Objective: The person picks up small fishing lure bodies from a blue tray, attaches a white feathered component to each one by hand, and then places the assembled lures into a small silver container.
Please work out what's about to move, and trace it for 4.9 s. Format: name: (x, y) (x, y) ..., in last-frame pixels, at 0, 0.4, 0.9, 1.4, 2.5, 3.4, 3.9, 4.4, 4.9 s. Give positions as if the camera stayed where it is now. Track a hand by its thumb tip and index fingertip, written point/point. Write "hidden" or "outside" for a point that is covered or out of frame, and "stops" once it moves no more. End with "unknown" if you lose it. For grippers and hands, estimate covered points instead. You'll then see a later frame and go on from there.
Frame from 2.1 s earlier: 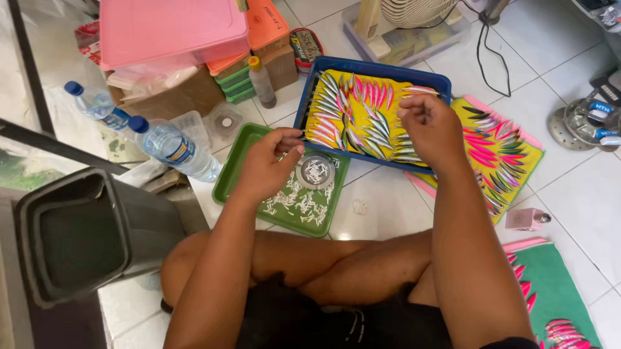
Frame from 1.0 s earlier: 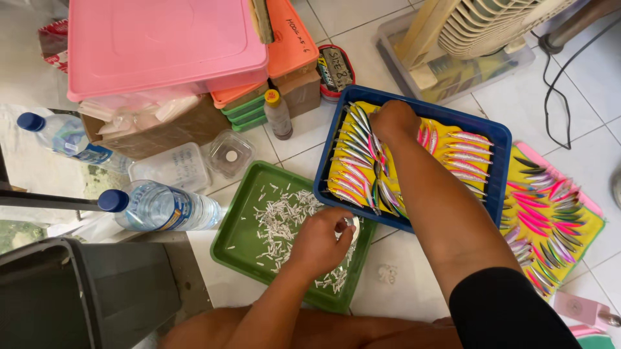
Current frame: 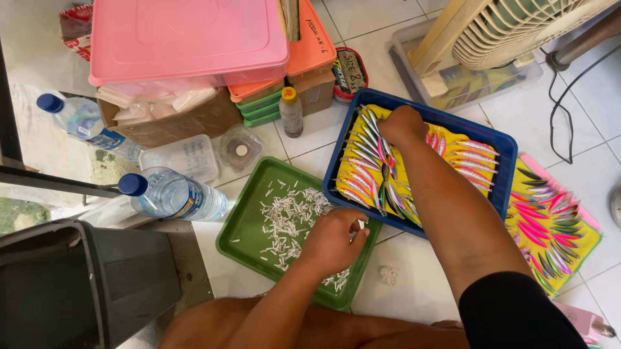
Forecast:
red-headed silver fishing lure: hidden hidden (391, 127) (429, 194) (371, 221) (370, 224) (287, 185) hidden hidden
left hand: (363, 231)/(364, 220) (364, 235)/(367, 223) (365, 235)/(367, 224) (372, 237)/(376, 225) (374, 230)/(372, 216) (375, 230)/(375, 214) (289, 192)/(292, 198) (310, 235)/(306, 233) (309, 233)/(306, 237)
right hand: (376, 121)/(394, 122) (380, 124)/(394, 125) (387, 123)/(393, 121) (435, 199)/(436, 180) (390, 219)/(383, 211) (385, 219)/(375, 244) (372, 232)/(368, 228) (379, 258)/(372, 249) (377, 256)/(370, 250)

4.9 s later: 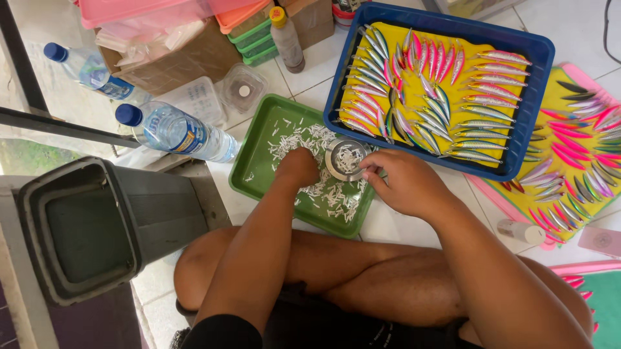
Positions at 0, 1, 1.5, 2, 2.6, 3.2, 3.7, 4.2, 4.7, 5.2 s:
red-headed silver fishing lure: hidden (346, 144) (350, 149) (351, 148) (350, 148) (346, 149) (344, 149) (306, 132) (302, 136) (298, 135)
left hand: (312, 166)/(310, 171) (355, 154)/(355, 156) (354, 158)/(356, 154) (372, 154)/(372, 141) (377, 155)/(376, 148) (371, 160)/(369, 153) (367, 161)/(364, 153) (324, 140)/(323, 134) stops
right hand: (370, 174)/(363, 170) (364, 155)/(361, 146) (364, 157)/(364, 151) (379, 146)/(378, 147) (371, 155)/(380, 140) (370, 153)/(363, 151) (370, 152)/(367, 154) (355, 156)/(354, 153) (350, 168)/(349, 163) (360, 161)/(344, 161)

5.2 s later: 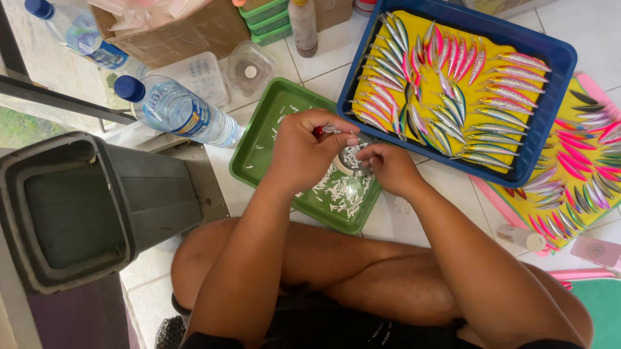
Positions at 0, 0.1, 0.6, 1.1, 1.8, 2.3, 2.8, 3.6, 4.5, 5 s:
red-headed silver fishing lure: (328, 130) (327, 130) (341, 136) (337, 133) (340, 137) (344, 148) (357, 155) (360, 155) (365, 150) (366, 151)
small white lure component: hidden hidden hidden hidden (362, 144) (369, 153) (379, 166) (378, 168) (398, 146) (400, 146)
left hand: (360, 139)/(357, 130) (361, 141)/(359, 131) (373, 149)/(371, 139) (369, 143)/(367, 134) (371, 148)/(368, 138) (378, 159)/(375, 148) (391, 167)/(388, 160) (394, 170)/(395, 160) (399, 145)/(400, 139) (400, 145)/(402, 141)
right hand: (374, 158)/(358, 158) (371, 158)/(356, 153) (375, 159)/(374, 149) (360, 166)/(357, 157) (365, 160)/(359, 154) (381, 144)/(366, 148) (384, 163)/(375, 163) (383, 169)/(377, 164) (403, 147)/(406, 141) (406, 146)/(405, 143)

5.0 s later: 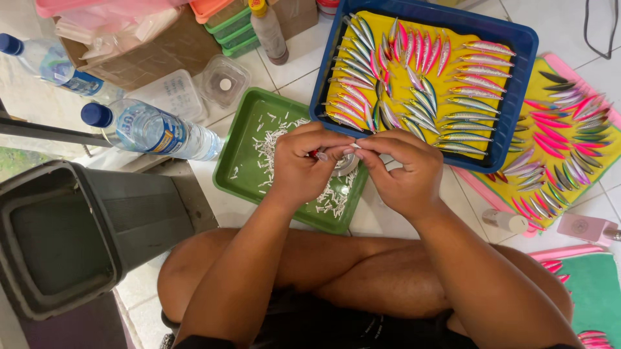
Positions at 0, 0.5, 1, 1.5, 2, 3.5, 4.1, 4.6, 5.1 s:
red-headed silver fishing lure: (321, 153) (328, 126) (333, 138) (333, 140) (335, 139) (336, 135) (335, 135) (331, 134) (329, 134)
small white lure component: (355, 145) (376, 129) (359, 139) (353, 142) (354, 141) (354, 137) (353, 136) stops
left hand: (354, 144)/(354, 140) (324, 137)/(346, 100) (350, 145)/(344, 126) (351, 147)/(346, 129) (351, 144)/(349, 127) (350, 140)/(349, 124) (348, 139)/(348, 124) (346, 138)/(346, 126) (345, 137)/(345, 128)
right hand: (361, 145)/(358, 142) (380, 128)/(383, 126) (364, 140)/(365, 139) (361, 141)/(357, 141) (361, 140)/(357, 141) (363, 136)/(359, 138) (360, 136)/(357, 139) stops

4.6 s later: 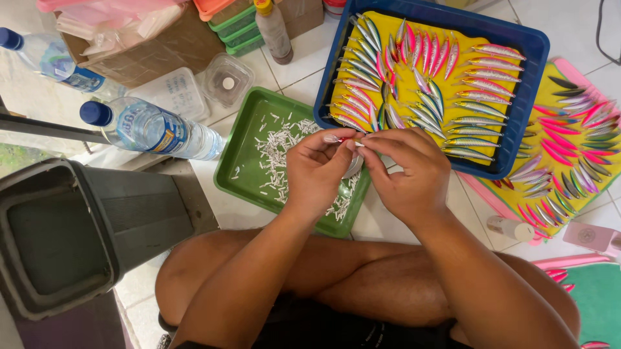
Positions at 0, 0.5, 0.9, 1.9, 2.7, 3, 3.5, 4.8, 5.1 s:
red-headed silver fishing lure: (338, 139) (335, 138) (334, 135) (350, 164) (352, 162) (352, 163) (354, 157) stops
small white lure component: (359, 143) (356, 144) (356, 143) (352, 165) (353, 165) (353, 165) (355, 162) stops
left hand: (353, 143)/(353, 131) (352, 142)/(352, 133) (348, 138)/(347, 126) (348, 158)/(360, 125) (353, 163)/(365, 130) (353, 161)/(363, 130) (355, 159)/(365, 129) (356, 155)/(367, 127) (356, 154)/(367, 126)
right hand: (362, 143)/(362, 143) (366, 145)/(362, 147) (367, 143)/(366, 139) (356, 164)/(342, 172) (353, 170)/(343, 174) stops

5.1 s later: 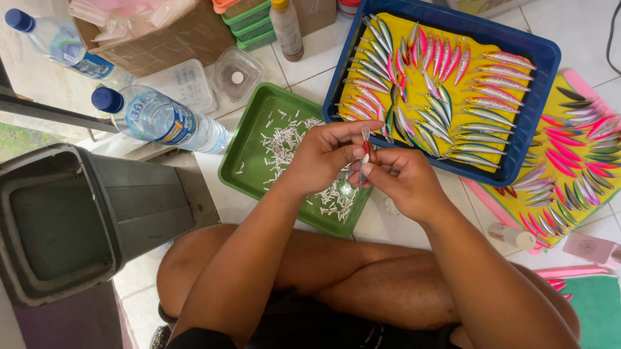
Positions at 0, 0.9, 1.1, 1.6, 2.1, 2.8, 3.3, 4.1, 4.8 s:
red-headed silver fishing lure: (365, 156) (367, 161) (367, 160) (365, 160) (363, 154) (377, 128) (424, 54) hidden hidden
red-headed silver fishing lure: hidden hidden hidden hidden hidden hidden hidden (403, 69) (387, 153)
left hand: (367, 153)/(379, 125) (371, 159)/(383, 129) (371, 157)/(381, 128) (371, 157)/(382, 128) (371, 154)/(376, 124) (366, 149)/(362, 148) (366, 199)/(359, 177) (363, 192)/(356, 173) (378, 175)/(384, 136)
right hand: (361, 167)/(356, 172) (367, 160)/(359, 172) (368, 158)/(358, 171) (370, 158)/(358, 166) (365, 156)/(355, 159) (369, 139)/(366, 132) (417, 68)/(430, 51) (406, 67)/(405, 69) (405, 150)/(400, 142)

